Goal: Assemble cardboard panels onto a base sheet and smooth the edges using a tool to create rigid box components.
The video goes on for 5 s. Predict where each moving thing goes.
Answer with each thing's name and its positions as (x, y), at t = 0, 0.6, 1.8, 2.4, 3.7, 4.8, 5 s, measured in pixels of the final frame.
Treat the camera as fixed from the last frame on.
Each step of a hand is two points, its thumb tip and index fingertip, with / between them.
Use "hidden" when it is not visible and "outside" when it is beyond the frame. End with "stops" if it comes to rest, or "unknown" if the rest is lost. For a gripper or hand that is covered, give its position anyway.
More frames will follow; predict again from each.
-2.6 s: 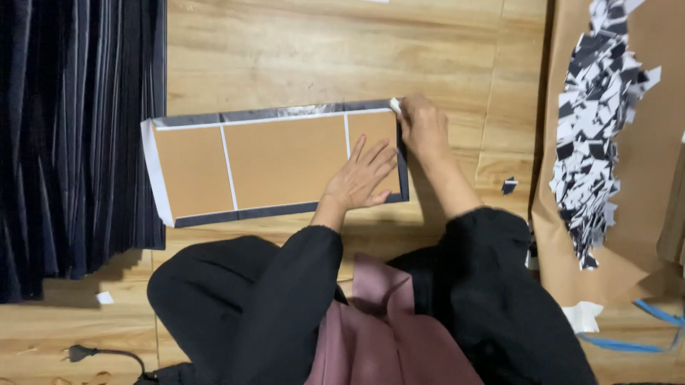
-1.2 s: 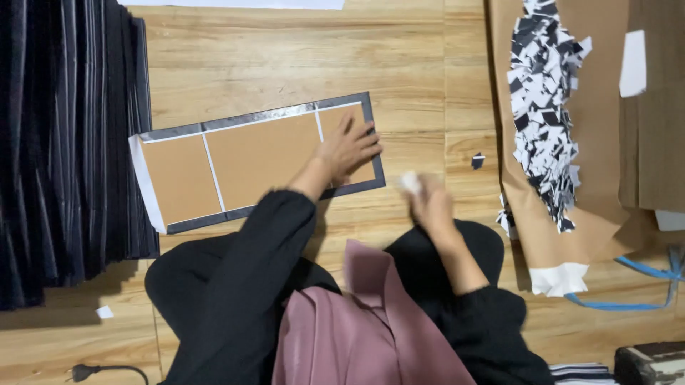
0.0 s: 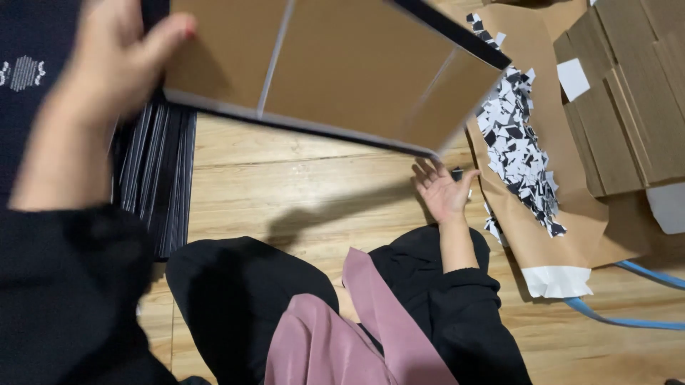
navy-wrapped three-panel cardboard cover: (337, 64) (283, 183) (278, 176) (276, 177) (277, 175) (297, 183) (305, 196)
white flat smoothing tool: (469, 192) (469, 192) (396, 159) (379, 186) (361, 129) (393, 227) (393, 227)
left hand: (206, 29)/(194, 19) (332, 180)/(316, 158) (363, 189)/(370, 160) (363, 188)/(363, 162) (364, 190)/(362, 164) (196, 197)/(175, 195) (215, 196)/(200, 188)
right hand: (483, 169)/(432, 155) (363, 190)/(374, 174) (386, 152)/(389, 145) (372, 183)/(375, 180) (359, 133)/(363, 128) (376, 191)/(387, 186) (387, 204)/(391, 194)

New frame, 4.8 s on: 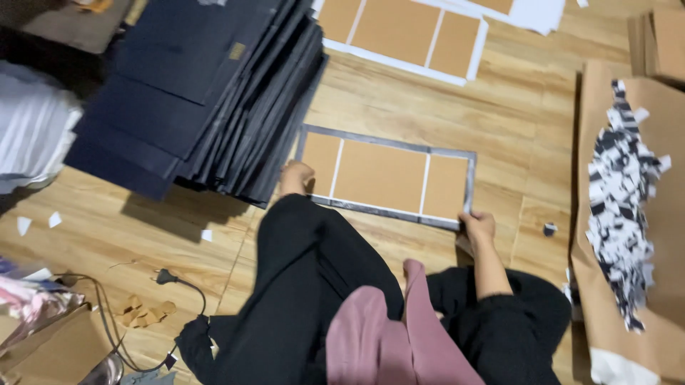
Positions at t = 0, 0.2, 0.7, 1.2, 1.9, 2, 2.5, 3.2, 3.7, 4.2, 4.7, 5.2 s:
navy-wrapped three-panel cardboard cover: (382, 178) (387, 193) (436, 228) (367, 268) (225, 67) (222, 75) (178, 51) stops
three-panel cardboard sheet with white flaps: (394, 30) (394, 30) (394, 30) (394, 30) (394, 30) (394, 30) (394, 30) (400, 20) (428, 118) (412, 145) (413, 129) (415, 132)
small black-and-white paper scrap: hidden outside outside outside outside outside outside (408, 26) (454, 60) (456, 99) (454, 94) (454, 94)
left hand: (289, 155)/(269, 145) (307, 161)/(295, 148) (334, 176)/(333, 171) (255, 243)/(260, 237) (177, 206)/(213, 193) (205, 188)/(230, 195) (43, 124)/(25, 122) (341, 177)/(324, 156) (395, 190)/(389, 165) (400, 198)/(387, 184) (416, 200)/(416, 173) (416, 198)/(417, 172)
right hand: (456, 214)/(467, 213) (464, 231)/(471, 223) (542, 263)/(549, 257) (460, 279)/(462, 253) (231, 185)/(226, 210) (223, 193)/(221, 203) (390, 196)/(387, 190) (439, 86)/(453, 72) (395, 225)/(412, 208) (478, 194)/(484, 184) (444, 110)/(458, 94) (475, 108)/(469, 92)

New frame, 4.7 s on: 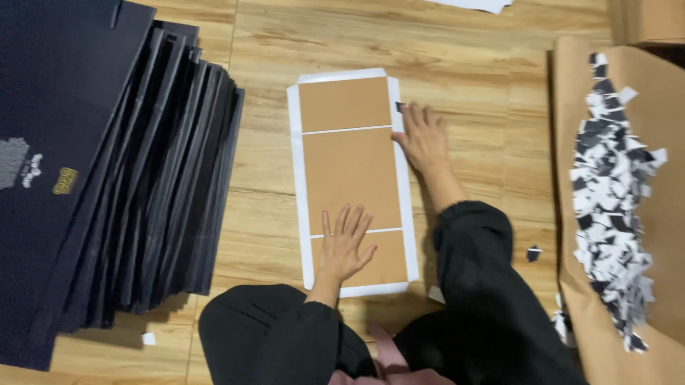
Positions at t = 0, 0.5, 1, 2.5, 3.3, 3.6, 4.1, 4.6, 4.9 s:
three-panel cardboard sheet with white flaps: (351, 182) (352, 187) (346, 180) (339, 208) (331, 176) (314, 186) (315, 180) (312, 185) (309, 182)
small black-and-white paper scrap: (399, 107) (399, 107) (408, 114) (444, 244) stops
left hand: (375, 248)/(370, 215) (376, 247)/(371, 215) (373, 247)/(369, 213) (343, 251)/(338, 214) (351, 195)/(382, 177) (355, 172)/(359, 165) (343, 121)/(351, 122) (357, 232)/(381, 207) (362, 233)/(377, 207)
right hand: (391, 131)/(405, 107) (428, 122)/(417, 105) (412, 106)/(415, 105) (380, 272)/(405, 250) (365, 262)/(394, 226) (365, 261)/(384, 222) (364, 258)/(383, 219) (364, 260)/(377, 219) (406, 253)/(417, 222)

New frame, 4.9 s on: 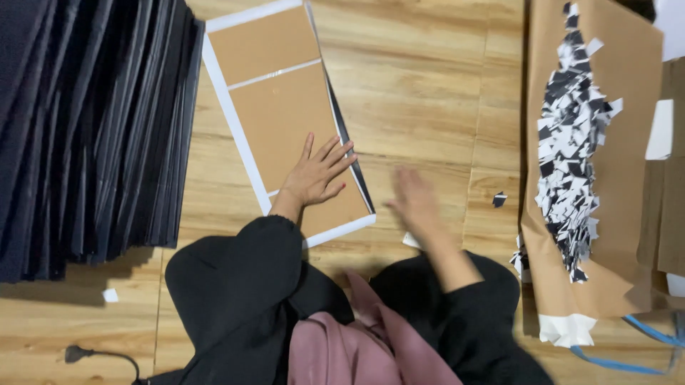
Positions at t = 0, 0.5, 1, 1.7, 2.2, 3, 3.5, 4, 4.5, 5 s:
white flat smoothing tool: (412, 241) (410, 247) (354, 185) (360, 170) (393, 175) (358, 122) (353, 174) (363, 216) (327, 99) (343, 108)
left hand: (342, 183)/(358, 156) (332, 171)/(351, 153) (328, 171)/(341, 157) (334, 178)/(348, 154) (346, 174)/(356, 156) (328, 141)/(345, 115) (325, 138)/(339, 118) (336, 120)/(344, 95) (307, 95)/(319, 63) (308, 90)/(321, 62)
right hand: (385, 203)/(397, 173) (415, 256)/(412, 244) (359, 190)/(357, 195) (359, 172)/(362, 171) (390, 179)/(396, 167) (357, 128)/(359, 120) (354, 178)/(356, 178) (367, 218)/(361, 213) (329, 106)/(327, 102) (336, 119)/(328, 103)

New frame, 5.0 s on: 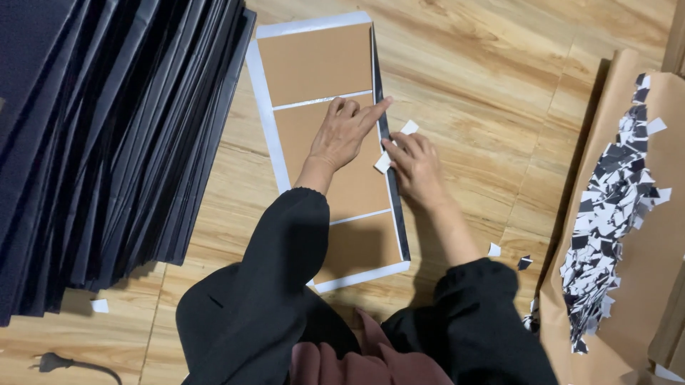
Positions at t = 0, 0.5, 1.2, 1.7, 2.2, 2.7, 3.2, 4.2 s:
three-panel cardboard sheet with white flaps: (332, 158) (331, 159) (334, 156) (335, 169) (339, 177) (379, 199) (376, 194) (372, 190)
white flat smoothing tool: (396, 147) (384, 123) (406, 231) (477, 246) (512, 259) (512, 259) (498, 236) (380, 85)
left hand: (363, 121)/(387, 98) (359, 119)/(378, 95) (356, 124)/(382, 100) (345, 148)/(313, 108) (335, 235)/(318, 182) (405, 211)/(403, 173) (401, 160)/(412, 123) (393, 146)/(390, 133)
right hand: (388, 160)/(383, 142) (392, 135)/(391, 138) (420, 243)/(421, 252) (480, 264)/(508, 244) (387, 241)/(398, 236) (447, 258)/(460, 245) (509, 247)/(515, 234) (390, 93)/(390, 93)

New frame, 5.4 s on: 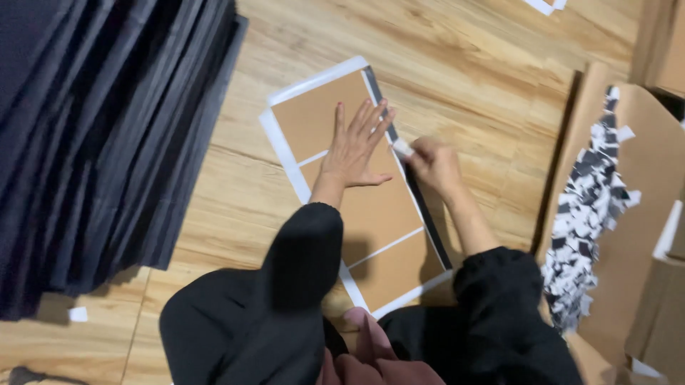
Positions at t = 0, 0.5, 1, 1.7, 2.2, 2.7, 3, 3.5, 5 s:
three-panel cardboard sheet with white flaps: (362, 196) (361, 194) (361, 186) (581, 369) (376, 218) (357, 188) (356, 191) (349, 195) (344, 187)
white flat smoothing tool: (404, 149) (407, 222) (484, 271) (503, 276) (485, 281) (485, 281) (485, 281) (488, 270) (397, 274)
left hand: (388, 178)/(396, 112) (394, 195)/(398, 121) (403, 238)/(442, 219) (611, 354)/(596, 334) (339, 167)/(292, 123) (402, 214)/(417, 211) (378, 231)/(405, 215) (379, 246)/(407, 216) (406, 139)/(409, 137)
right hand: (408, 156)/(410, 147) (412, 230)/(413, 222) (491, 276)/(523, 273) (504, 289)/(504, 275) (437, 270)/(433, 260) (397, 280)/(420, 256) (400, 283)/(414, 258) (476, 275)/(493, 277) (404, 276)/(410, 286)

